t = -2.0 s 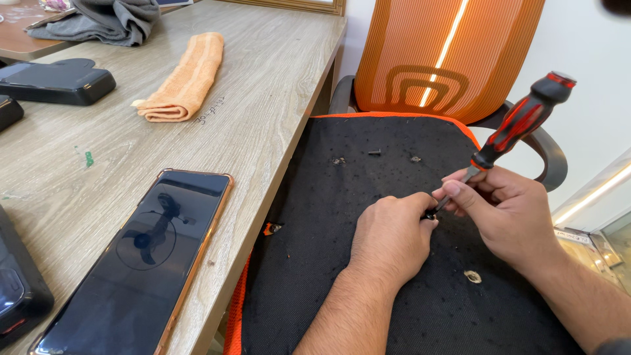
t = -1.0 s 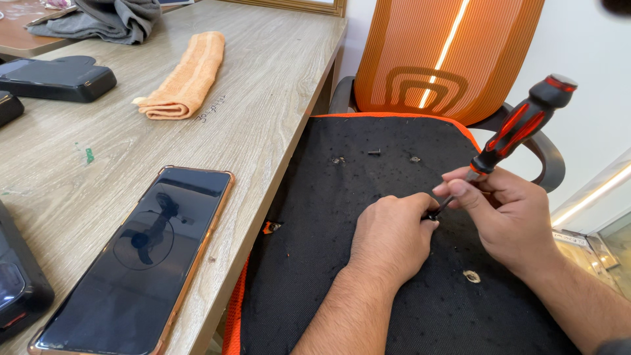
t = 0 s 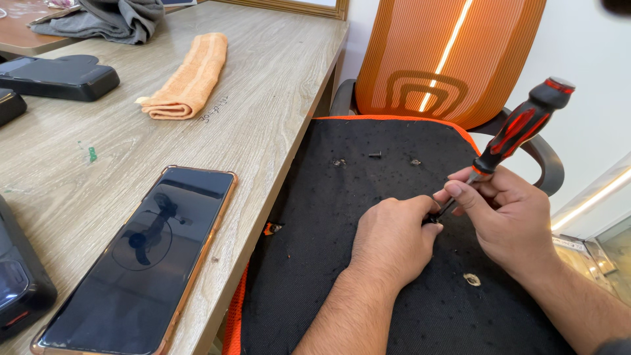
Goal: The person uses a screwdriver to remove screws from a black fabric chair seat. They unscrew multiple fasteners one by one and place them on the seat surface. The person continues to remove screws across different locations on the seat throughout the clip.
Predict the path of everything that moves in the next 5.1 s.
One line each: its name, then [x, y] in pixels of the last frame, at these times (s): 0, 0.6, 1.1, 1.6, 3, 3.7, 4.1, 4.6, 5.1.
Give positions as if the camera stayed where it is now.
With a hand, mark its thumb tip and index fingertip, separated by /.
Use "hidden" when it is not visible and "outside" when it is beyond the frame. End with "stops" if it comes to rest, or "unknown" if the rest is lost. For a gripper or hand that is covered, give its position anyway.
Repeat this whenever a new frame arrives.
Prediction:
red and black screwdriver: [497, 152] [511, 156] [511, 156] [509, 161] [493, 149] [497, 155] stops
right hand: [457, 186]/[455, 178] [507, 169]/[484, 145] [493, 171]/[483, 151] [485, 176]/[479, 160] [462, 178]/[451, 175] [448, 190]/[443, 186] [448, 191]/[442, 191] [450, 190]/[441, 192] [450, 186]/[436, 189]

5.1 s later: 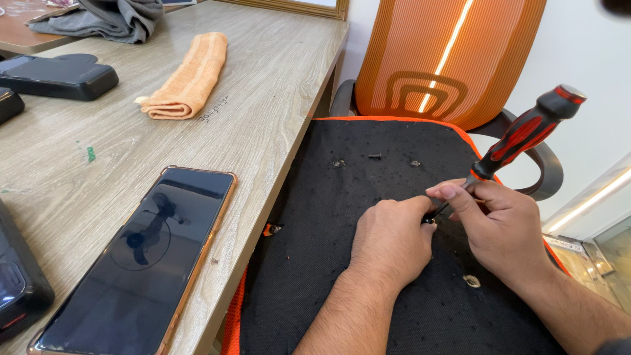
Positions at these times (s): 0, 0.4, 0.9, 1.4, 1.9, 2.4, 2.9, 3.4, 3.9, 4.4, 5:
red and black screwdriver: [498, 157] [497, 154] [496, 153] [503, 159] [496, 160] [492, 154] [500, 158] [519, 160] [541, 173] [572, 173] [563, 167]
small black screw: [429, 218] [428, 217] [430, 218] [428, 217] [428, 217] [428, 219] [428, 218] [425, 213] [385, 190] [373, 190] [451, 209]
left hand: [435, 229]/[435, 212] [434, 228]/[432, 215] [435, 227]/[429, 218] [432, 225]/[432, 211] [432, 227]/[431, 214] [432, 228]/[429, 218] [433, 228]/[431, 216] [431, 220]/[431, 213] [388, 194]/[389, 182] [374, 195]/[377, 186] [454, 216]/[453, 203]
right hand: [450, 187]/[436, 190] [447, 187]/[434, 187] [446, 190]/[431, 185] [451, 190]/[442, 191] [448, 191]/[440, 189] [449, 190]/[440, 193] [457, 188]/[442, 187] [472, 177]/[481, 150] [551, 146]/[532, 150] [592, 150]/[580, 155] [570, 152]/[549, 154]

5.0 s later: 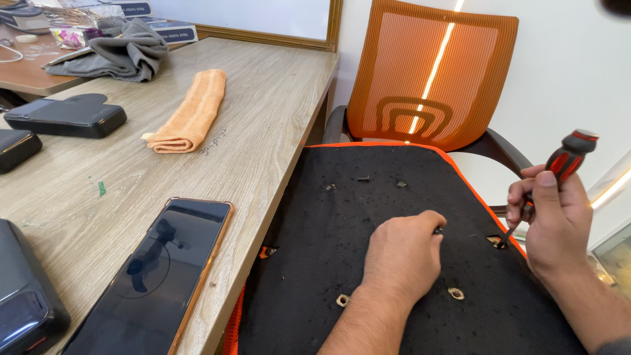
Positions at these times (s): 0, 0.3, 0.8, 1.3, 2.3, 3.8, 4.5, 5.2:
red and black screwdriver: [540, 187] [537, 185] [568, 185] [583, 192] [570, 185] [562, 185] stops
small black screw: [438, 231] [477, 223] hidden hidden hidden hidden hidden hidden
left hand: [441, 237]/[439, 225] [481, 232]/[482, 221] [492, 241]/[494, 234] [499, 243]/[484, 239] [508, 246]/[501, 235] [506, 243]/[496, 236] [511, 239]/[503, 237] [502, 245]/[497, 234]
right hand: [545, 173]/[527, 175] [531, 189]/[513, 191] [551, 188]/[543, 184] [562, 196]/[550, 188] [540, 193]/[549, 166] [525, 202]/[514, 204] [526, 200]/[515, 201] [531, 194]/[518, 197]

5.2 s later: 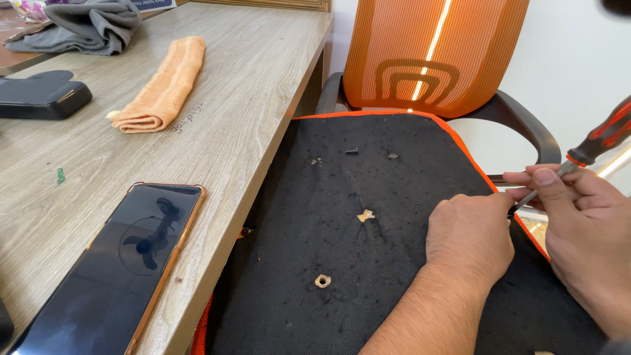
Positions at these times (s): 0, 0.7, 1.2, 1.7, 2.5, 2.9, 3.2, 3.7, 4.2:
red and black screwdriver: [581, 156] [586, 166] [580, 155] [574, 150] [572, 155] [570, 158] stops
right hand: [543, 169]/[528, 172] [555, 173]/[530, 167] [546, 174]/[525, 171] [534, 174]/[516, 175] [538, 175]/[517, 178] [530, 180]/[515, 181] stops

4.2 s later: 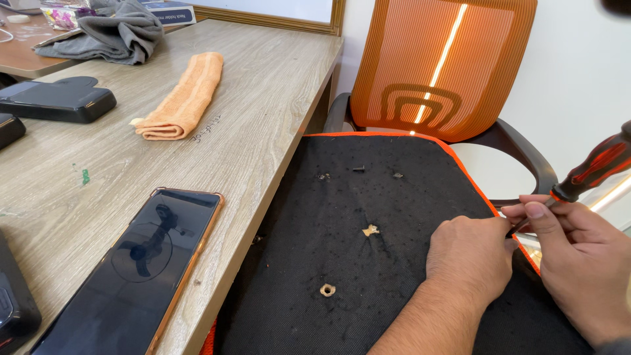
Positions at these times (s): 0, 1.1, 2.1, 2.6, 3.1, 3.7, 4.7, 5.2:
red and black screwdriver: [571, 187] [583, 191] [598, 200] stops
small black screw: [509, 235] [512, 231] [520, 230] [513, 236] [514, 232] [513, 229] stops
left hand: [517, 246]/[505, 240] [511, 239]/[503, 235] [524, 273]/[516, 228] [521, 265]/[502, 231] [529, 280]/[509, 263] [527, 278]/[505, 261] [527, 280]/[505, 260] [530, 281]/[508, 249]
right hand: [535, 207]/[522, 201] [544, 205]/[531, 196] [555, 210]/[541, 204] [555, 210]/[541, 207] [552, 210]/[540, 208] [550, 211]/[536, 207] [560, 209]/[546, 207] [555, 208]/[542, 206]

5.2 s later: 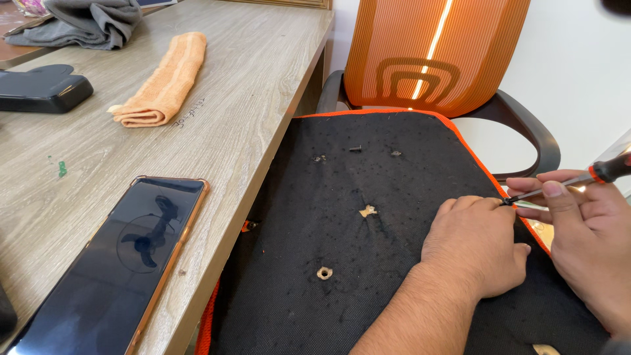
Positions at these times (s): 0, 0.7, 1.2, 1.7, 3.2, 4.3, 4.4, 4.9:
red and black screwdriver: [596, 175] [579, 154] [570, 148] [572, 151] [566, 149] [570, 155] [568, 159] [580, 160]
left hand: [527, 255]/[504, 224] [539, 265]/[504, 218] [534, 264]/[505, 219] [534, 265]/[501, 233] [535, 264]/[506, 228] [536, 261]/[505, 228] stops
right hand: [553, 180]/[539, 179] [535, 173]/[520, 173] [528, 174]/[511, 178] [536, 172]/[518, 177] [524, 174]/[508, 172] [530, 178]/[522, 179] [528, 181]/[522, 183] [536, 175]/[522, 180]

